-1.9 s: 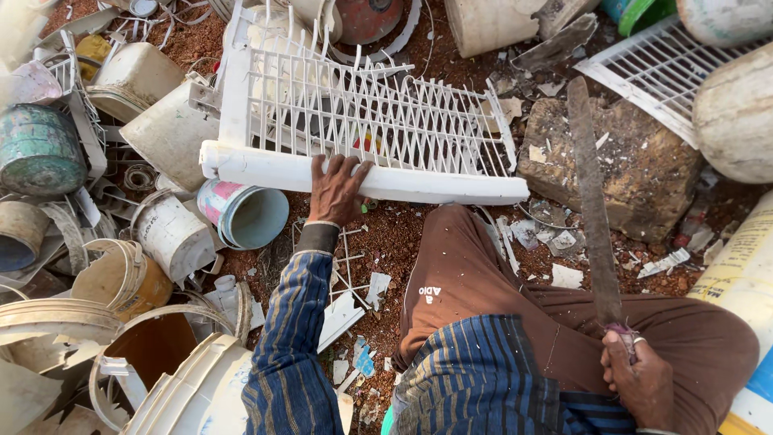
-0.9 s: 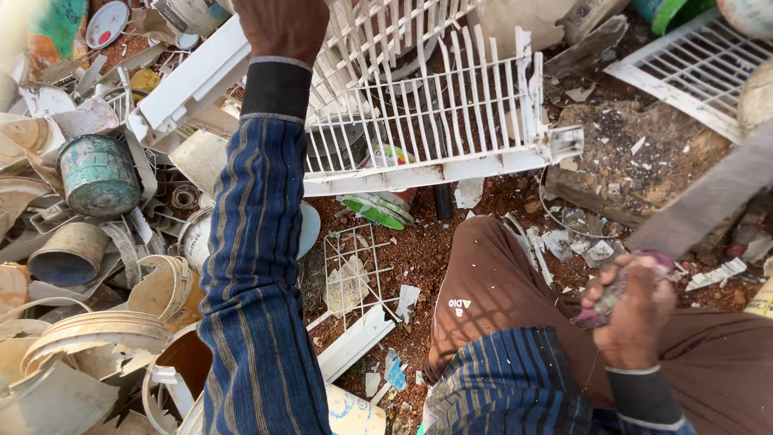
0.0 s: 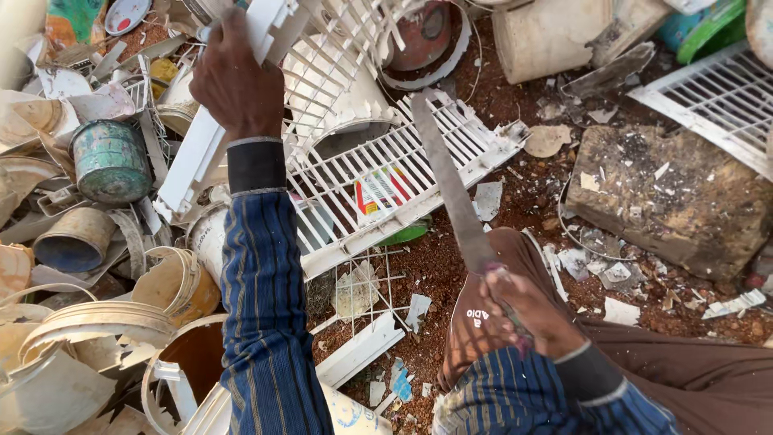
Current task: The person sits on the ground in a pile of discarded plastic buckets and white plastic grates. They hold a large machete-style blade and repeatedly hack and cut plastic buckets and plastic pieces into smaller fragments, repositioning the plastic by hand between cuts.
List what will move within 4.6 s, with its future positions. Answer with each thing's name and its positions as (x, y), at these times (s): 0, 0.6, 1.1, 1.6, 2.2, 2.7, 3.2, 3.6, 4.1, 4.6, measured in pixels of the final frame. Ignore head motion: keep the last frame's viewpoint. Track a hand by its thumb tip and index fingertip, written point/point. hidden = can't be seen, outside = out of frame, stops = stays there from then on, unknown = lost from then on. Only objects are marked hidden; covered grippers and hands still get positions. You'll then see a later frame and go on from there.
long machete blade: (455, 199) outside outside (696, 240) (653, 195) (644, 170) (661, 164) outside outside (623, 168)
white plastic grate with thick rim: (308, 54) (490, 73) (612, 87) (566, 147) (545, 129) stops
white plastic grate with broken slats: (386, 181) (399, 166) stops
left hand: (255, 49)/(235, 16) outside (541, 115)/(566, 90) (542, 210)/(554, 157) (514, 189)/(518, 136) (534, 183)/(532, 151) (544, 177)/(537, 148) (541, 174)/(535, 144) (546, 177)/(536, 146) (547, 178)/(535, 148)
right hand: (497, 279)/(493, 298) (693, 383)/(672, 383) (691, 413)/(669, 406) (675, 379)/(652, 384) (630, 310)/(625, 321) (621, 267)/(615, 290) (616, 264)/(604, 287) outside (716, 255)/(691, 273) (600, 260)/(592, 284)

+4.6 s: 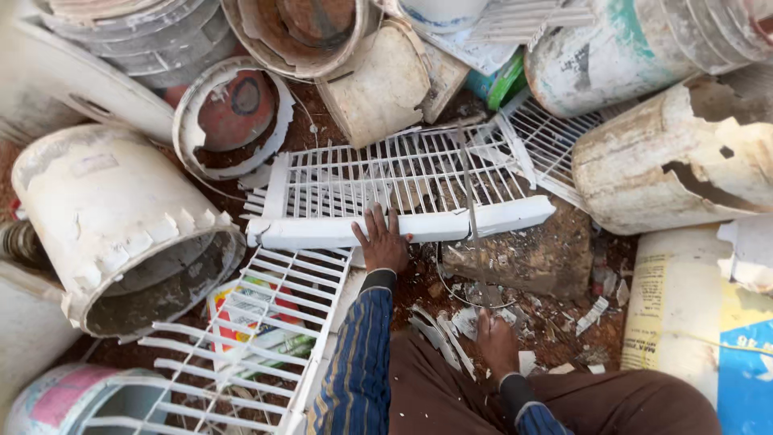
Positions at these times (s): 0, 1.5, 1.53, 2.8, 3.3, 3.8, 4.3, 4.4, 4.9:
long machete blade: (470, 211) outside outside (493, 281) outside (518, 221) (572, 262) (575, 257) (526, 273)
white plastic grate with thick rim: (396, 187) (424, 215) (424, 214) (419, 245) (410, 244) (404, 242) (400, 206) (398, 192) (352, 126)
left hand: (411, 236)/(391, 207) (420, 258)/(425, 248) (421, 260)/(425, 250) (430, 317)/(410, 286) (425, 318)/(408, 291) (425, 309)/(410, 282) (403, 283)/(398, 248) (407, 283)/(400, 250) (396, 210)/(399, 191)
right hand: (479, 305)/(478, 328) (669, 357)/(644, 353) (704, 359)/(673, 345) (523, 377)/(529, 388) (685, 312)/(663, 288) (576, 290)/(577, 314) (578, 412)/(568, 411) (574, 421)/(564, 414) (562, 418)/(560, 417)

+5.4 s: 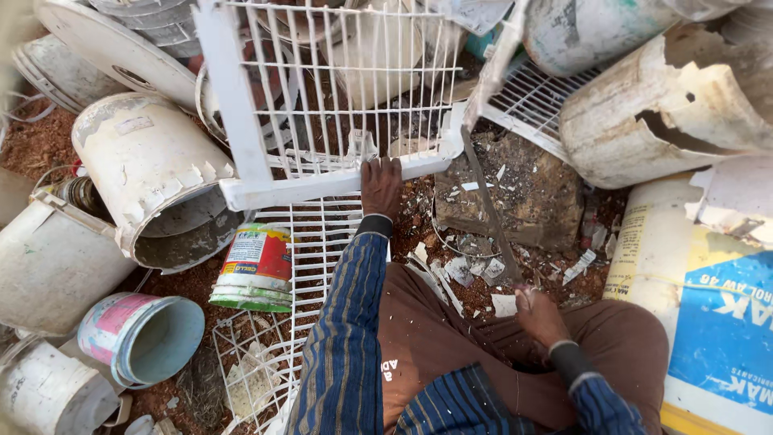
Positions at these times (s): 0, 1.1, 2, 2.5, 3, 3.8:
long machete blade: (489, 208) (594, 235) (539, 212) (539, 212) (539, 212) (585, 222)
white plastic grate with thick rim: (344, 97) (324, 178) (324, 178) (324, 178) (330, 178) (440, 144)
small white grate fragment: hidden (499, 117) (432, 194) hidden hidden hidden
left hand: (387, 174)/(389, 156) (508, 154)/(507, 121) (419, 198)/(414, 200) outside (294, 211)/(300, 182) (418, 209)/(408, 180)
right hand: (519, 286)/(517, 294) (669, 273)/(669, 272) unknown

